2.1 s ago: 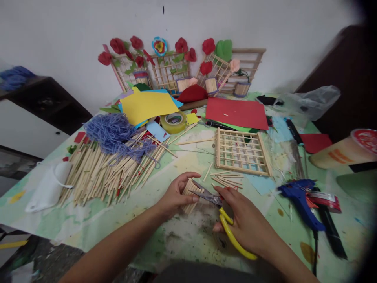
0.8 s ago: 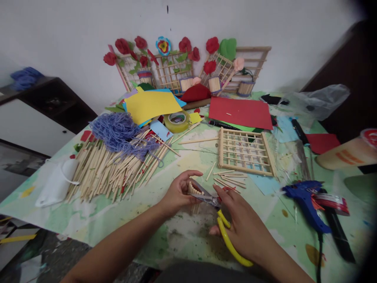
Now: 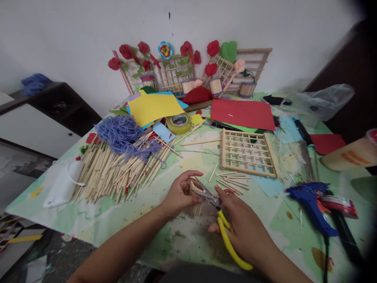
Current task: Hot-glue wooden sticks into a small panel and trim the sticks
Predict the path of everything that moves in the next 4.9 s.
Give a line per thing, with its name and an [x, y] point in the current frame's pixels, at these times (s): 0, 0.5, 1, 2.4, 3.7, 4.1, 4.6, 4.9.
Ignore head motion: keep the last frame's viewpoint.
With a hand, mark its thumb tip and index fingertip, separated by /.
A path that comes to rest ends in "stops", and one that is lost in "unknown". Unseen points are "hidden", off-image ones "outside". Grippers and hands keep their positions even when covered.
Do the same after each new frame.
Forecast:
scissors with yellow and red handles: [221, 211] [219, 210] [220, 213] [230, 204] [216, 210] [216, 206] [233, 196] [228, 191]
small panel of glued wooden sticks: [196, 193] [196, 194] [196, 200] [188, 186] [193, 194] [192, 193] [199, 202] [201, 203]
left hand: [205, 203]/[202, 175] [205, 203]/[200, 175] [206, 202]/[199, 173] [200, 188]/[185, 159] [194, 192]/[190, 175] [198, 193]/[186, 164] [207, 189]/[200, 169] [210, 191]/[203, 172]
right hand: [214, 220]/[215, 188] [212, 220]/[215, 188] [213, 221]/[214, 194] [222, 208]/[227, 181] [210, 214]/[216, 191] [212, 208]/[214, 198] [222, 202]/[223, 187] [222, 203]/[228, 178]

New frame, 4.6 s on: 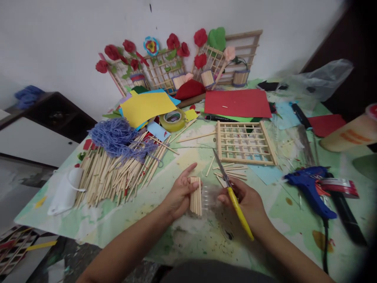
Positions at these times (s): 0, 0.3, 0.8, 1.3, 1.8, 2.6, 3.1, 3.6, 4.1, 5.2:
scissors with yellow and red handles: [229, 187] [224, 183] [207, 142] [191, 140] [195, 139] stops
small panel of glued wooden sticks: [196, 197] [198, 198] [194, 186] [193, 186] [191, 187] [195, 183] [199, 182] [203, 180] [203, 179] [199, 189]
left hand: [202, 183]/[196, 164] [205, 185]/[200, 167] [196, 180]/[192, 163] [196, 180]/[189, 161] [195, 180]/[186, 159] [201, 187]/[193, 162] [199, 183]/[195, 167] [205, 192]/[200, 171] [203, 190]/[200, 171] [201, 189]/[205, 170]
right hand: [218, 195]/[219, 180] [219, 195]/[225, 171] [211, 148]/[210, 135] [190, 140]/[194, 137] [195, 207]/[192, 170] [195, 208]/[198, 165] [207, 175]/[208, 174] [210, 173]/[211, 175] [211, 173]/[211, 178] [193, 203]/[193, 171]

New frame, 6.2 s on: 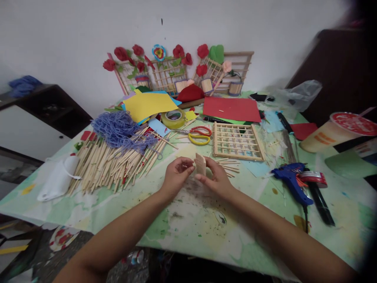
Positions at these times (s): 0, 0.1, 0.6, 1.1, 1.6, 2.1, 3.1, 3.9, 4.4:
small panel of glued wooden sticks: [200, 166] [201, 164] [203, 163] [206, 162] [197, 169] [198, 168] [187, 159] [194, 167] [194, 169]
left hand: [196, 167]/[191, 163] [196, 166]/[191, 164] [202, 176]/[195, 163] [205, 186]/[199, 164] [198, 168]/[198, 163] [199, 168]/[201, 167] [192, 165]/[189, 156] [196, 173]/[199, 163] [198, 174]/[200, 162]
right hand: [197, 176]/[196, 160] [197, 172]/[196, 170] [202, 165]/[200, 170] [205, 163]/[204, 168] [199, 186]/[201, 154] [191, 186]/[201, 157] [202, 174]/[206, 154] [192, 187]/[200, 154] [194, 186]/[199, 158]

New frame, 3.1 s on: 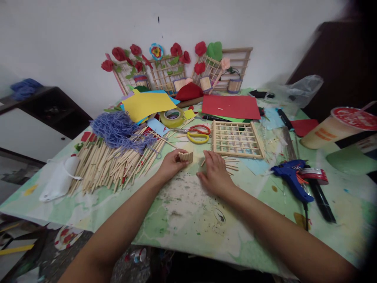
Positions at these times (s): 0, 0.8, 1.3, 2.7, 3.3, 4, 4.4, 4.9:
small panel of glued wooden sticks: [186, 158] [192, 165] [193, 168] [197, 161] [196, 159] [189, 165] [183, 160] [178, 157]
left hand: [191, 164]/[187, 155] [194, 171]/[197, 161] [196, 173]/[198, 161] [191, 166]/[195, 152] [186, 160]/[191, 152] [192, 164]/[196, 164] [188, 158]/[189, 159] [182, 156]/[184, 154]
right hand: [201, 172]/[204, 152] [190, 186]/[198, 152] [192, 185]/[197, 156] [193, 179]/[205, 147] [192, 180]/[204, 147] [200, 166]/[198, 153] [198, 137]/[196, 132] [207, 139]/[205, 126]

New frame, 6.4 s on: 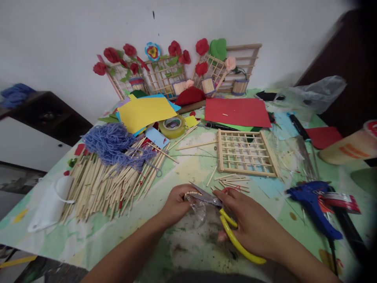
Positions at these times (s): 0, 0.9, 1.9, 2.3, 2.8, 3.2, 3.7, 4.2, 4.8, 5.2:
scissors with yellow and red handles: [223, 210] [222, 211] [228, 208] [227, 213] [227, 213] [227, 209] [236, 206] [238, 206] [232, 196] [228, 202]
small panel of glued wooden sticks: [193, 199] [191, 196] [190, 195] [193, 198] [193, 198] [191, 199] [191, 197] [192, 197] [195, 199] [209, 235]
left hand: [202, 199]/[202, 200] [199, 197]/[199, 199] [198, 196]/[197, 195] [203, 201]/[203, 201] [203, 200]/[201, 202] [201, 200]/[199, 204] [200, 196]/[199, 196] [201, 196]/[199, 199] [203, 207]/[206, 207] [217, 255]/[223, 258]
right hand: [216, 238]/[212, 194] [216, 225]/[211, 198] [224, 224]/[219, 193] [222, 236]/[215, 197] [221, 225]/[215, 200] [221, 220]/[217, 194] [232, 221]/[225, 190] [242, 212]/[228, 190] [224, 208]/[220, 193] [218, 213]/[215, 196]

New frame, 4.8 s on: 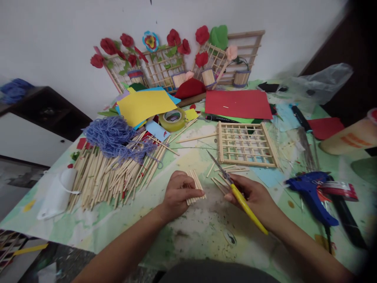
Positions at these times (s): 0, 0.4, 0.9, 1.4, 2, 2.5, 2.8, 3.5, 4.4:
scissors with yellow and red handles: [232, 185] [227, 189] [233, 187] [232, 188] [236, 185] [230, 192] [229, 196] [230, 203] [229, 203]
small panel of glued wooden sticks: [195, 187] [209, 220] [211, 201] [208, 198] [203, 198] [190, 189] [191, 191] [193, 190] [196, 201]
left hand: [203, 195]/[206, 195] [216, 238]/[222, 240] [205, 196]/[203, 175] [216, 213]/[210, 178] [211, 211]/[208, 178] [199, 187]/[189, 171] [201, 191]/[192, 171] [202, 198]/[197, 172] [205, 203]/[199, 172]
right hand: [223, 195]/[220, 182] [217, 200]/[215, 185] [222, 205]/[221, 181] [219, 206]/[220, 181] [222, 199]/[224, 177] [223, 202]/[225, 184] [220, 210]/[221, 187] [222, 226]/[218, 191] [224, 209]/[225, 207]

